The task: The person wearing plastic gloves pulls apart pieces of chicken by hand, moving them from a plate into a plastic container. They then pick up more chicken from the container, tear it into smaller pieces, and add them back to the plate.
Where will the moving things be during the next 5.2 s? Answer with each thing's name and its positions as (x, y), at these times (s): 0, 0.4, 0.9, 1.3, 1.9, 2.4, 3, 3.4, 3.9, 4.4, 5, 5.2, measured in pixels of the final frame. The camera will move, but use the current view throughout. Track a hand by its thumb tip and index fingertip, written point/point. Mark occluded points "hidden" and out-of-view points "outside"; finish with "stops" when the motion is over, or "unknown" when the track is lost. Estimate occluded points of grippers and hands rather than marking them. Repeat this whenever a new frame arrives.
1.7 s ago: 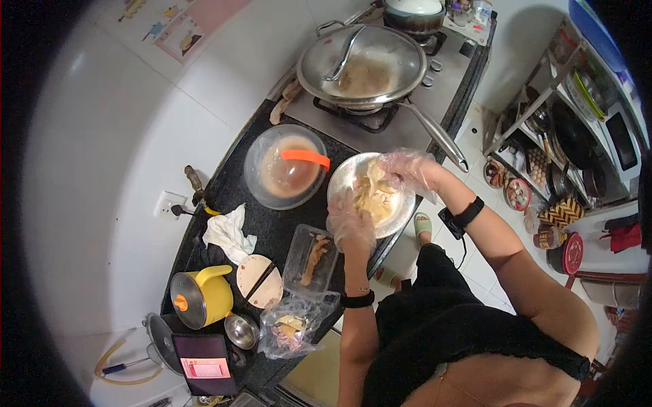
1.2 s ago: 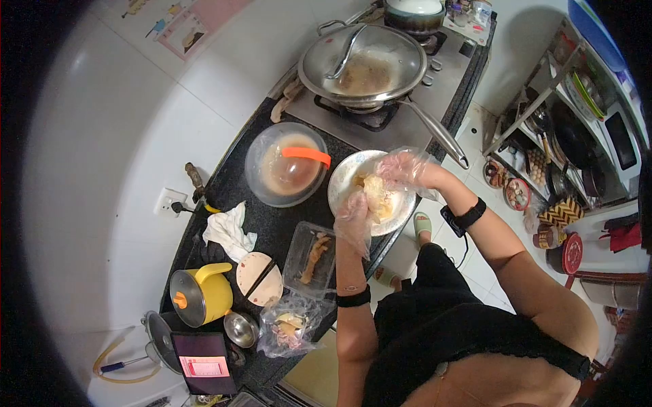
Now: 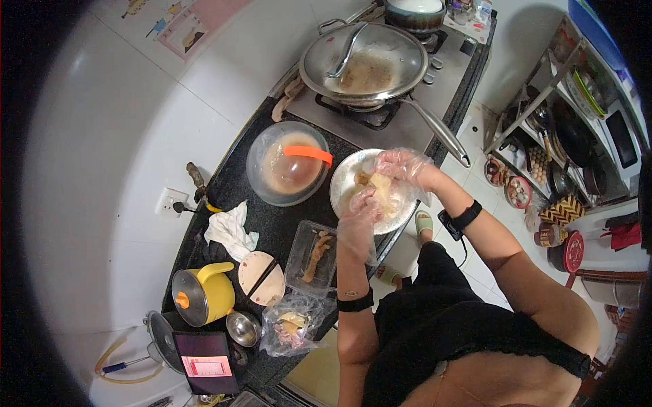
pale cooked chicken piece: (380, 187) (378, 191) (378, 196) (374, 205) (369, 204) (370, 202) (368, 203) (366, 204) (364, 203) (366, 203) (370, 199) (372, 201)
small chicken bone scrap: hidden hidden hidden hidden hidden hidden hidden hidden hidden hidden (344, 214) (307, 271)
left hand: (384, 210)/(375, 191) (371, 201)/(371, 196) (365, 203)/(369, 202) (372, 210)/(367, 209) (366, 209)/(364, 204) (367, 208)/(364, 203) (372, 210)/(360, 201) (375, 209)/(363, 200) (375, 207)/(371, 198) (363, 209)/(360, 203) (352, 214)/(346, 209) (315, 276)/(304, 274)
right hand: (378, 171)/(377, 174) (379, 180)/(370, 178) (384, 181)/(382, 187) (386, 214)/(383, 209) (382, 213)/(378, 210) (378, 200)/(374, 198) (382, 199)/(374, 202) (381, 207)/(378, 199) (378, 201)/(374, 195) (378, 214)/(377, 208) (379, 180)/(374, 180) (384, 171)/(386, 167)

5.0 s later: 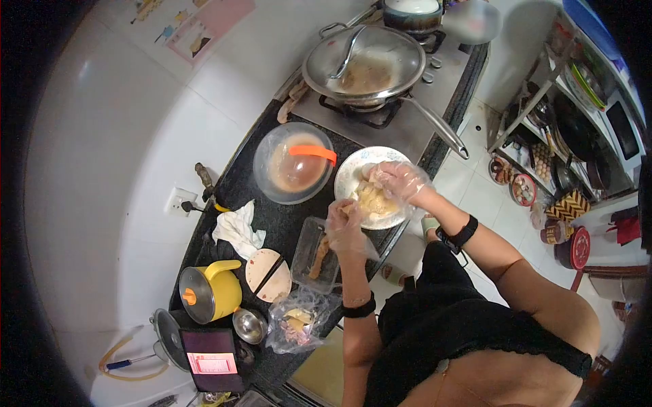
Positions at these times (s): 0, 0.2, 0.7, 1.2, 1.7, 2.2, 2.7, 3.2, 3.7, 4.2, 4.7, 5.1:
small chicken bone scrap: (347, 209) (312, 265) (295, 316) hidden hidden hidden hidden hidden hidden hidden hidden hidden
left hand: (355, 208)/(350, 203) (320, 269)/(309, 268) (297, 315)/(290, 312) (306, 289)/(297, 285) (372, 205)/(366, 192) (367, 192)/(359, 185) (371, 185)/(361, 169) (365, 181)/(359, 175) (371, 181)/(367, 176) (376, 186)/(369, 181) (374, 190)/(368, 183) (370, 180)/(370, 176)
right hand: (380, 175)/(376, 175) (386, 166)/(388, 163) (373, 200)/(370, 192) (385, 176)/(379, 173) (378, 184)/(371, 181) (379, 183)/(371, 180) (373, 182)/(369, 179) (374, 173)/(371, 171) (376, 168)/(373, 164) (385, 176)/(381, 169) (387, 185)/(383, 181) (381, 171)/(382, 173)

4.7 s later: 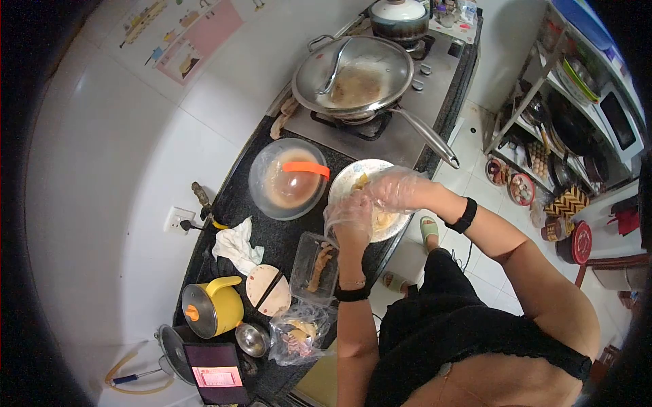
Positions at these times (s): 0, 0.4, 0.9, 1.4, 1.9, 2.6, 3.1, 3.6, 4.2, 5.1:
pale cooked chicken piece: (374, 207) (371, 205) (373, 204) (373, 209) (374, 212) (354, 205) (360, 207) (368, 204) (373, 203) (368, 204)
left hand: (367, 204)/(361, 197) (362, 194)/(363, 191) (366, 196)/(366, 192) (366, 199)/(359, 196) (362, 196)/(359, 193) (327, 200)/(329, 199) (335, 198)/(336, 198) (350, 188)/(348, 187) (360, 183)/(354, 186) (361, 198)/(357, 194)
right hand: (379, 199)/(375, 195) (372, 185)/(374, 187) (370, 180)/(372, 182) (382, 204)/(365, 197) (368, 198)/(364, 192) (373, 194)/(370, 182) (383, 201)/(379, 191) (368, 193)/(363, 188) (368, 189)/(369, 185) (368, 178)/(368, 178)

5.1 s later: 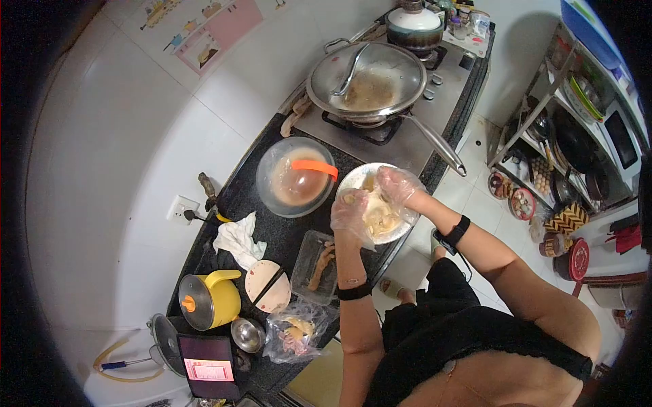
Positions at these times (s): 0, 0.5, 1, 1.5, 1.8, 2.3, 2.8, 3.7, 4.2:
pale cooked chicken piece: (375, 206) (366, 207) (356, 201) (363, 197) (362, 206) (369, 208) (373, 214) (376, 210) (379, 215)
left hand: (368, 199)/(365, 195) (337, 199)/(335, 195) (332, 194)/(331, 191) (346, 199)/(340, 195) (338, 204)/(335, 198) (358, 215)/(357, 194) (368, 212)/(357, 200) (369, 208)/(367, 201) (365, 212)/(361, 207)
right hand: (377, 180)/(376, 181) (398, 169)/(391, 169) (385, 194)/(388, 187) (373, 202)/(368, 203) (375, 210)/(366, 206) (374, 193)/(369, 193) (375, 201)/(371, 200) (381, 197)/(379, 198) (376, 200)/(373, 198)

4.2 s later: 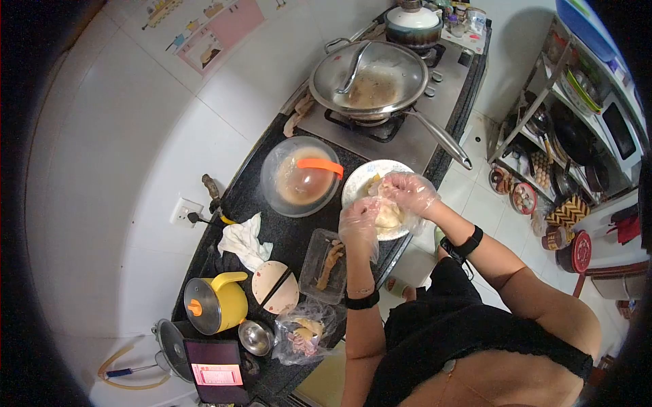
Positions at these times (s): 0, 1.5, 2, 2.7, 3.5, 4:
pale cooked chicken piece: (387, 211) (339, 240) (303, 326) (298, 288) (374, 199) (369, 211)
yellow flap of chicken skin: hidden (322, 236) (292, 348) (299, 337) stops
left hand: (373, 208)/(368, 204) (308, 242)/(307, 238) (289, 353)/(282, 351) (313, 297)/(309, 288) (384, 215)/(379, 204) (366, 222)/(358, 212)
right hand: (384, 195)/(380, 193) (345, 248)/(343, 245) (303, 334)/(304, 325) (292, 285)/(288, 280) (391, 210)/(367, 186) (383, 201)/(378, 196)

